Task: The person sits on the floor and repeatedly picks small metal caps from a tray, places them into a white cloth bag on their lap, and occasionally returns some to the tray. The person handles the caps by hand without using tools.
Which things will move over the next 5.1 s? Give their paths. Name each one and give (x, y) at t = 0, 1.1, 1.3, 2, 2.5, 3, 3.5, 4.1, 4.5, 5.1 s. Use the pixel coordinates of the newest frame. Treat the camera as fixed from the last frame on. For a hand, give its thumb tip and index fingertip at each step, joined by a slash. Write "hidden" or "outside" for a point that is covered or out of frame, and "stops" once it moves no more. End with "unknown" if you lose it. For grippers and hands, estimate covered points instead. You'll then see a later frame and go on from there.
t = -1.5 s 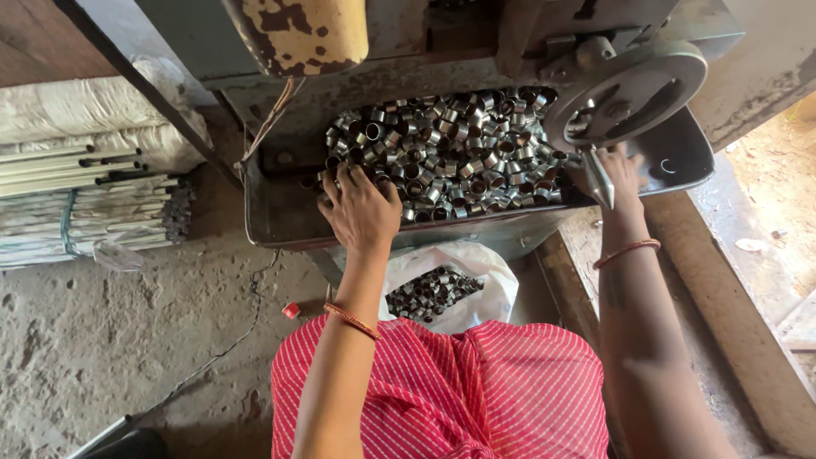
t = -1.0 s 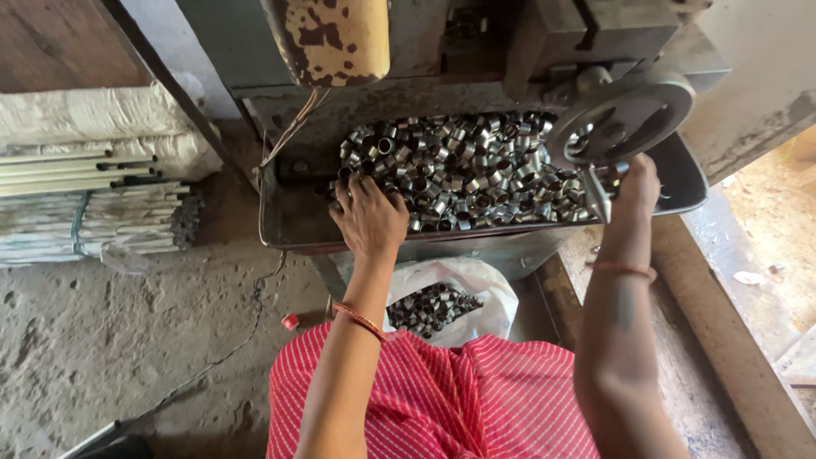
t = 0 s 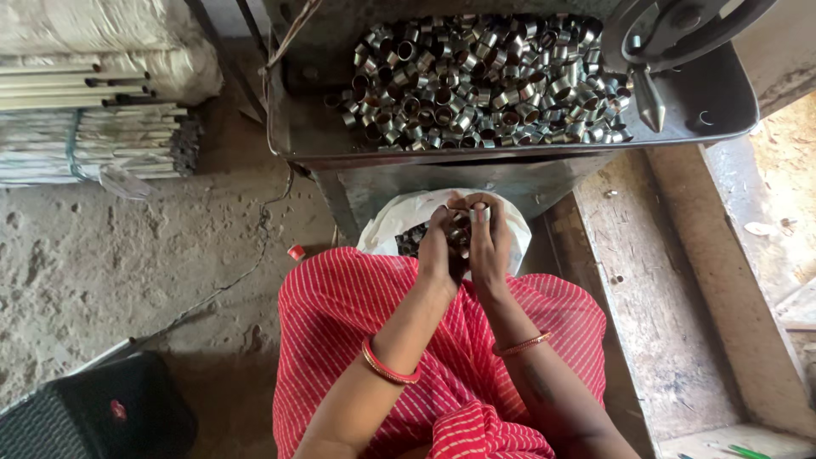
white cloth bag: (440, 232) (449, 241) (445, 240) (451, 248) (463, 237) stops
handful of metal caps: (460, 229) (436, 328) (444, 310) hidden hidden hidden hidden hidden hidden hidden
handful of metal caps: hidden hidden hidden hidden hidden (362, 107) (350, 117) (479, 248) (485, 254) (465, 245)
left hand: (443, 212)/(461, 215) (439, 291)/(433, 293) (424, 297)/(421, 299) (399, 303)/(392, 292) (422, 141)/(376, 83) (406, 144)/(370, 91) (349, 97)/(345, 84) (490, 255)/(488, 230) (497, 268)/(488, 243) (437, 216)/(448, 218)
right hand: (481, 204)/(470, 200) (434, 332)/(423, 318) (443, 313)/(436, 309) (444, 319)/(439, 312) (488, 266)/(483, 257) (481, 271)/(472, 270) (484, 266)/(476, 267) (508, 231)/(483, 228) (497, 247)/(478, 244) (504, 235)/(478, 219)

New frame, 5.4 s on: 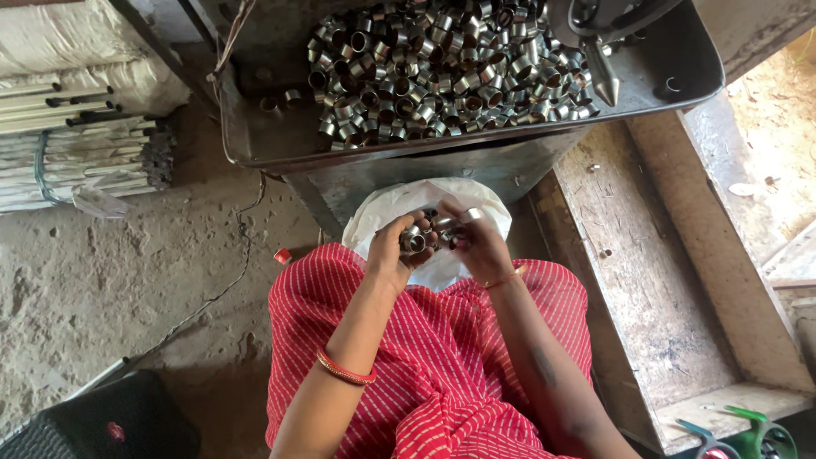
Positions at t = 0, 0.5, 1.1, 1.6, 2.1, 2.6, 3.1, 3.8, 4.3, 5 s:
handful of metal caps: (431, 237) (449, 244) (451, 253) (457, 256) (470, 258) (477, 258) (477, 259) (430, 242) (428, 242) hidden
handful of metal caps: hidden hidden hidden hidden hidden (304, 125) (273, 115) (425, 244) (424, 243) hidden
left hand: (409, 218)/(420, 215) (436, 223)/(447, 219) (457, 258)/(462, 239) (451, 209)/(445, 191) (363, 136)/(313, 105) (324, 112)/(308, 115) (241, 85)/(260, 84) (423, 217)/(431, 219) (418, 217)/(429, 221) (366, 142)/(368, 137)
right hand: (471, 213)/(446, 202) (465, 233)/(445, 235) (459, 246)/(443, 245) (475, 235)/(452, 237) (490, 233)/(460, 240) (493, 235)/(463, 241) (495, 233)/(463, 240) (442, 213)/(440, 202) (449, 213)/(432, 199) (499, 219)/(482, 213)

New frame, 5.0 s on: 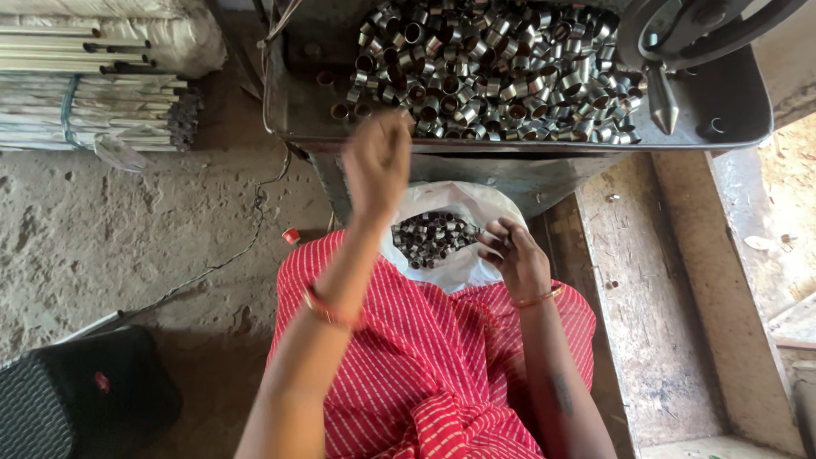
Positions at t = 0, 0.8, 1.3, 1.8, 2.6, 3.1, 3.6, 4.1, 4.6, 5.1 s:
handful of metal caps: (351, 102) (339, 108) (340, 96) (436, 231) hidden hidden hidden hidden hidden hidden
handful of metal caps: hidden hidden hidden hidden (379, 111) (389, 92) (400, 115) (438, 227) hidden hidden
handful of metal caps: hidden hidden hidden hidden (584, 119) (605, 101) (596, 112) (496, 183) (455, 232) (458, 237)
left hand: (403, 133)/(406, 129) (349, 124)/(350, 105) (323, 81)/(340, 81) (415, 205)/(433, 202) (407, 144)/(378, 114) (386, 95)/(378, 77) (373, 105)/(385, 88) (457, 199)/(452, 177) (464, 223)/(466, 200) (468, 241)/(469, 224)
right hand: (519, 229)/(502, 221) (506, 248)/(492, 248) (506, 248)/(491, 247) (498, 215)/(477, 198) (534, 136)/(599, 82) (593, 98)/(612, 92) (628, 75)/(621, 79) (518, 151)/(503, 153) (461, 214)/(458, 205) (587, 104)/(646, 77)

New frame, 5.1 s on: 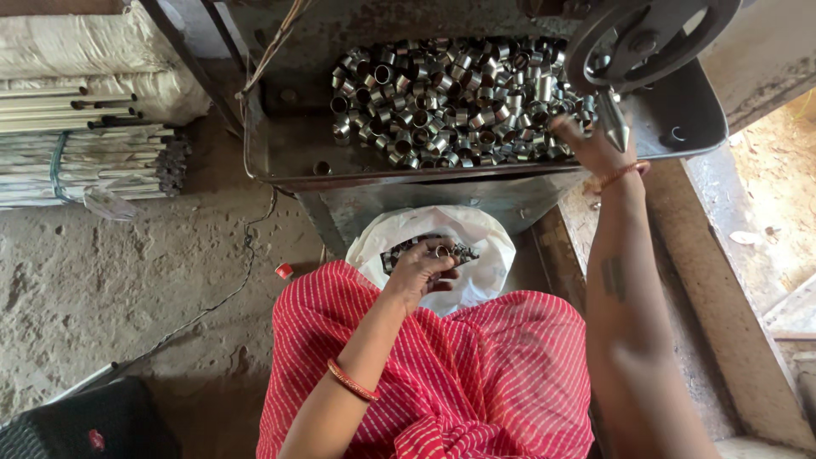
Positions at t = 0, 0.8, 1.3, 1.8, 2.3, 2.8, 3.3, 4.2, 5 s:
handful of metal caps: (441, 258) (436, 252) (434, 249) (439, 252) (425, 245) (419, 258) hidden hidden hidden
handful of metal caps: hidden (552, 131) (454, 219) (479, 218) (472, 239) (485, 248) (489, 257) (487, 282) (458, 265)
handful of metal caps: hidden hidden hidden hidden hidden hidden hidden (327, 143) (422, 249)
left hand: (450, 261)/(451, 244) (423, 231)/(435, 236) (425, 230)/(439, 232) (429, 235)/(441, 233) (412, 233)/(426, 234) (407, 246)/(421, 238) (415, 218)/(412, 208) (339, 163)/(335, 147) (400, 225)/(421, 228)
right hand: (550, 121)/(603, 92) (564, 96)/(564, 100) (453, 210)/(451, 198) (486, 191)/(479, 188) (469, 208)/(456, 203) (484, 216)/(468, 217) (486, 225)/(468, 228) (486, 252)/(474, 258) (452, 239)/(446, 226)

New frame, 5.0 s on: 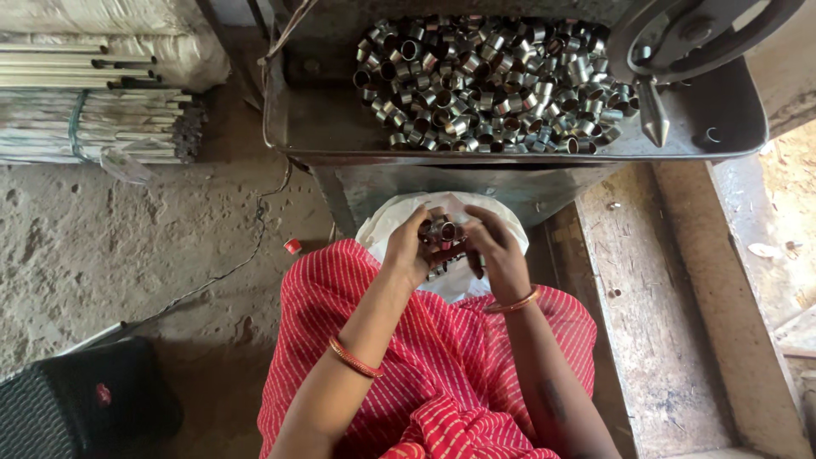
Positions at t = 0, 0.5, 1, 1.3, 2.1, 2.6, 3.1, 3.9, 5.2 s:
handful of metal caps: (477, 252) (506, 270) (490, 277) (491, 277) (460, 248) (455, 256) (453, 249) hidden hidden
handful of metal caps: hidden hidden (377, 112) (349, 104) (457, 242) (455, 256) (453, 249) hidden hidden
handful of metal caps: hidden hidden hidden hidden hidden hidden hidden (400, 112) (440, 229)
left hand: (419, 208)/(440, 212) (434, 173)/(436, 155) (383, 143)/(391, 119) (362, 118)/(370, 114) (445, 229)/(462, 219) (367, 122)/(369, 102) (451, 227)/(450, 184) (427, 146)/(415, 112) (441, 226)/(439, 219)
right hand: (474, 225)/(467, 212) (513, 243)/(498, 246) (498, 253)/(483, 256) (496, 253)/(482, 256) (491, 221)/(461, 219) (489, 229)/(454, 229) (489, 222)/(453, 220) (534, 148)/(591, 91) (562, 120)/(595, 96)

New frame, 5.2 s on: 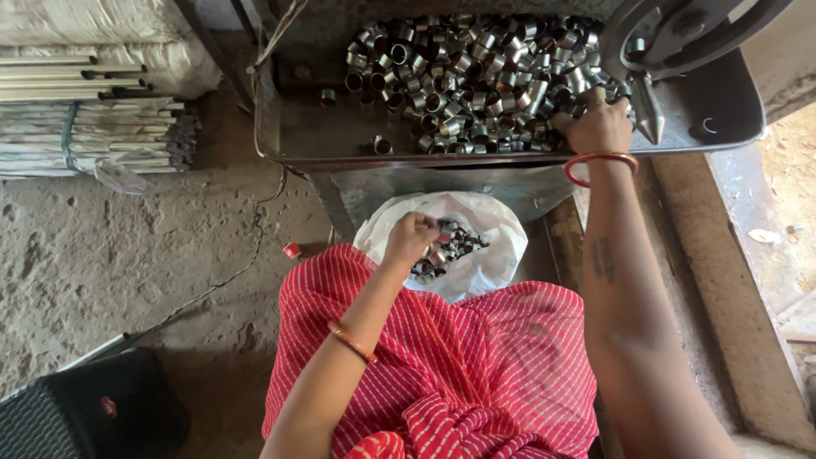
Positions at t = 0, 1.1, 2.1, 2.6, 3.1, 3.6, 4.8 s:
handful of metal caps: (587, 112) (458, 238) (458, 246) (446, 248) hidden hidden hidden
handful of metal caps: hidden hidden hidden hidden (401, 122) (407, 115) (433, 215)
left hand: (437, 230)/(435, 222) (440, 223)/(460, 228) (434, 228)/(455, 229) (434, 227)/(454, 230) (423, 138)/(399, 110) (423, 137)/(415, 117) (415, 187)/(439, 190)
right hand: (556, 121)/(588, 96) (459, 251)/(454, 228) (468, 233)/(473, 200) (467, 240)/(467, 206) (619, 125)/(630, 115) (575, 126)/(579, 114) (459, 204)/(461, 190)

